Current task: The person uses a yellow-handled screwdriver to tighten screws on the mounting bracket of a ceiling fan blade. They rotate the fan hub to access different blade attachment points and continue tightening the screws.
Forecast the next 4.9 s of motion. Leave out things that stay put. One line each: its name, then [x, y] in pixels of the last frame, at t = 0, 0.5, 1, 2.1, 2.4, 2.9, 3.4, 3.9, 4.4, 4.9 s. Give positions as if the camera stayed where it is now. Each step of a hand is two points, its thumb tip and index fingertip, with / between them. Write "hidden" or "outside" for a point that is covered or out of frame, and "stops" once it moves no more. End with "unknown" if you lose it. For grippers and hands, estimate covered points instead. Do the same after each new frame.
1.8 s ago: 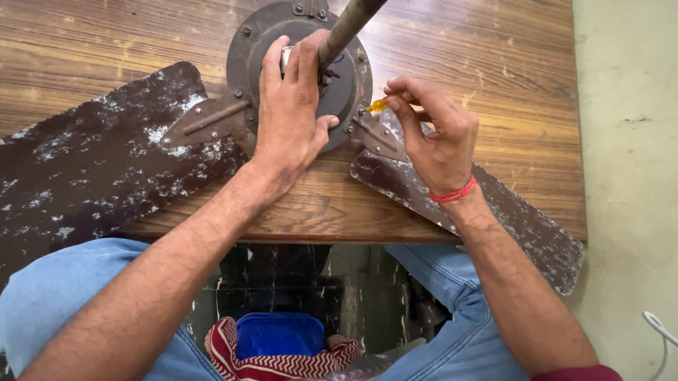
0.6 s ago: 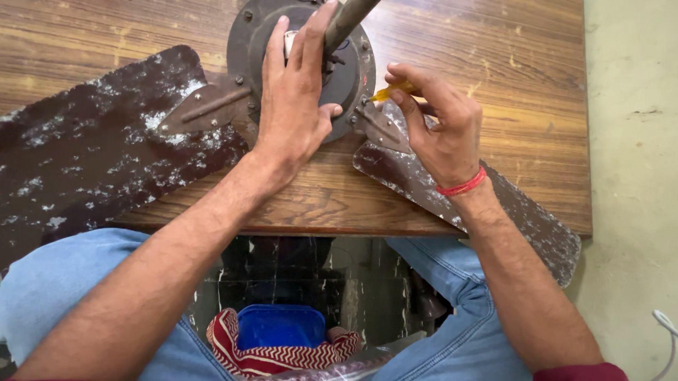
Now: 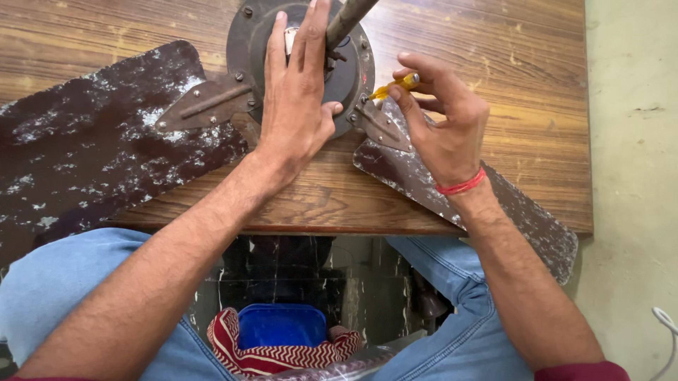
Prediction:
left hand: [331, 101]/[323, 9] [333, 100]/[324, 11] [333, 100]/[323, 13] [333, 100]/[324, 14] [334, 102]/[323, 16] [333, 101]/[323, 17] [332, 103]/[321, 17] [333, 102]/[321, 16] [334, 103]/[320, 19] [334, 104]/[320, 23]
right hand: [392, 87]/[398, 58] [396, 87]/[395, 63] [402, 84]/[411, 73] [406, 83]/[410, 75] stops

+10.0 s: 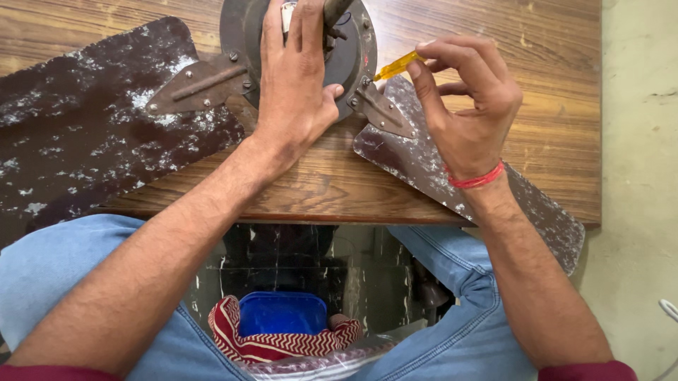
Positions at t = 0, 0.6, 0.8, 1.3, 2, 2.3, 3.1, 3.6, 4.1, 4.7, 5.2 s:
yellow-handled screwdriver: [397, 67] [398, 63] [404, 57] [407, 57] [420, 57] stops
small metal screw: [367, 80] [368, 75] [370, 70] [378, 70] [393, 67] [394, 68] [393, 68] stops
left hand: [337, 82]/outside [334, 81]/outside [333, 80]/outside [340, 83]/outside [349, 92]/outside stops
right hand: [415, 65]/[420, 54] [417, 56]/[422, 45] [425, 58]/[430, 37] [424, 59]/[428, 38] [430, 63]/[436, 40] [429, 63]/[437, 43] [430, 67]/[435, 47] stops

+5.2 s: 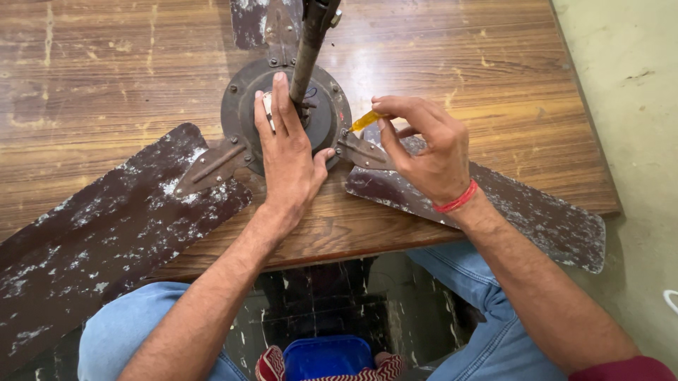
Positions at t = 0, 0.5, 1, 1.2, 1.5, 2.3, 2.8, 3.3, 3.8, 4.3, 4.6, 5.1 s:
right hand: [381, 122]/[375, 107] [380, 121]/[375, 106] [379, 121]/[377, 105] [375, 124]/[374, 110] [376, 120]/[374, 108] [376, 121]/[371, 109] [377, 120]/[371, 102] [373, 121]/[370, 107] [369, 126]/[370, 112] [370, 125]/[370, 112] [377, 120]/[372, 106] [380, 108]/[382, 97]

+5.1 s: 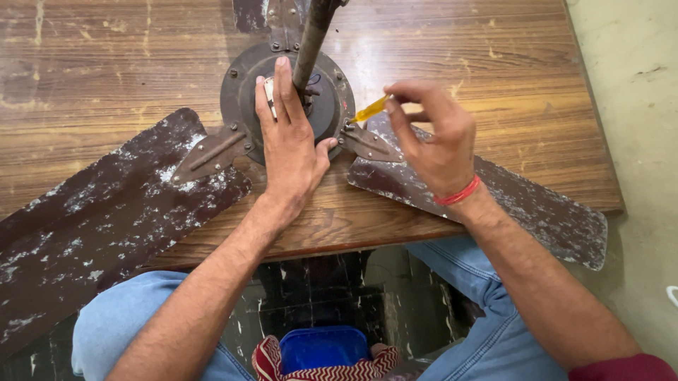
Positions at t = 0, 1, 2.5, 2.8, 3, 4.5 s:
yellow-handled screwdriver: [372, 109] [366, 130] hidden hidden [366, 122] [342, 132]
small metal screw: [347, 122] [342, 127] hidden [304, 218] stops
left hand: [331, 139]/[284, 66] [327, 135]/[282, 65] [318, 134]/[281, 74] [321, 137]/[281, 71] stops
right hand: [389, 97]/[391, 87] [349, 132]/[348, 124] [321, 217]/[321, 206] [361, 145]/[342, 139] [368, 109]/[365, 96] [347, 122]/[341, 105]

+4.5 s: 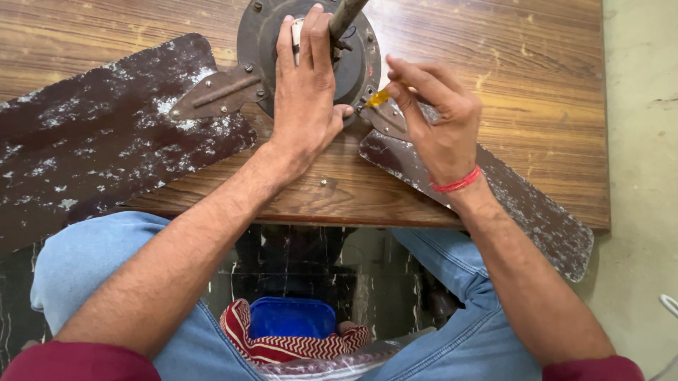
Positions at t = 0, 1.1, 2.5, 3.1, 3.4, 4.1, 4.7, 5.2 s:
right hand: [388, 87]/[387, 67] [391, 90]/[394, 66] [400, 90]/[399, 77] [397, 92]/[396, 78] [387, 101]/[391, 87] stops

